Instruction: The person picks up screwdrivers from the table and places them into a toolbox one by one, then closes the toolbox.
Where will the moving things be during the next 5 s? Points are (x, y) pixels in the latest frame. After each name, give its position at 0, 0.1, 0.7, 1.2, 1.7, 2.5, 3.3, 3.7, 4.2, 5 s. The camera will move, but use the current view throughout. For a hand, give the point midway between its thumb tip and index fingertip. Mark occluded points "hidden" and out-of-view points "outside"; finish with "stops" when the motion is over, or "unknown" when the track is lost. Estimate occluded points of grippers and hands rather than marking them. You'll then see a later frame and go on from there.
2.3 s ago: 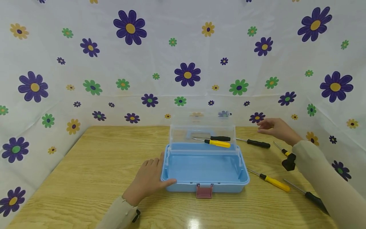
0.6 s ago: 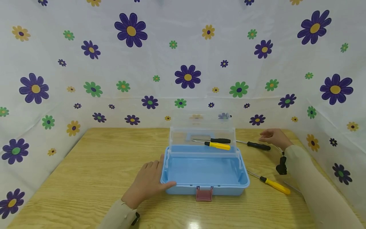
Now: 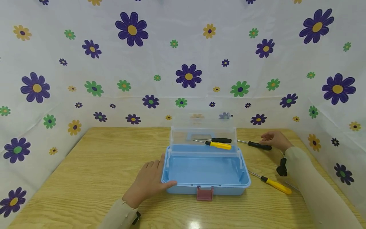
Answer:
right hand: (249, 138) (249, 140) (249, 145) (250, 147) (250, 148) (250, 147) (251, 147) (251, 148) (251, 147) (253, 144)

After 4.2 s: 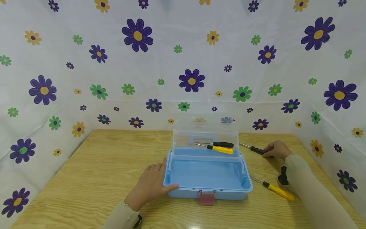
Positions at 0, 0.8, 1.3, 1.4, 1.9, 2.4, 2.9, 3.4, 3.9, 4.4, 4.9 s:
black-handled screwdriver: (256, 149) (258, 145) (261, 141) (261, 141) (264, 136) (264, 129) (257, 125) (241, 127) (230, 133) (224, 141) (219, 145)
right hand: (253, 152) (255, 148) (257, 145) (258, 144) (260, 139) (260, 133) (254, 129) (240, 130) (230, 135) (224, 142) (221, 146)

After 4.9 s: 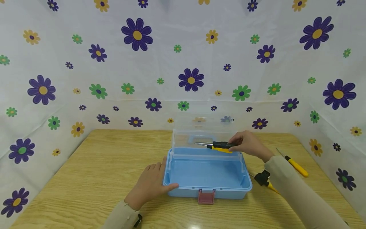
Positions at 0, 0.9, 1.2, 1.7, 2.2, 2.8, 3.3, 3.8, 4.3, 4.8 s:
right hand: (220, 145) (219, 147) (219, 147) (219, 146) (219, 146) (220, 144) (232, 138) (253, 134) (270, 139) (277, 143)

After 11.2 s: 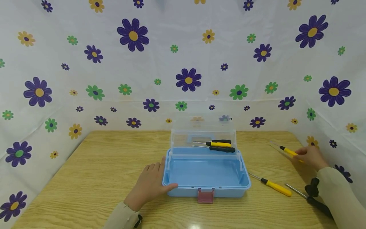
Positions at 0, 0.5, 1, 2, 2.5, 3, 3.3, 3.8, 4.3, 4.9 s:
yellow-handled screwdriver: (288, 151) (285, 144) (279, 138) (261, 131) (245, 132) (232, 135) (225, 137) (216, 143) (213, 146) (212, 149)
right hand: (282, 153) (279, 146) (273, 141) (257, 134) (243, 134) (230, 136) (224, 138) (215, 142) (212, 145) (211, 147)

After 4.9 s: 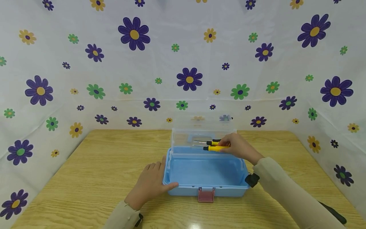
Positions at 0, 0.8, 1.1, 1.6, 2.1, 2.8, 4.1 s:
right hand: (211, 147) (212, 148) (213, 148) (213, 148) (215, 146) (233, 141) (259, 162)

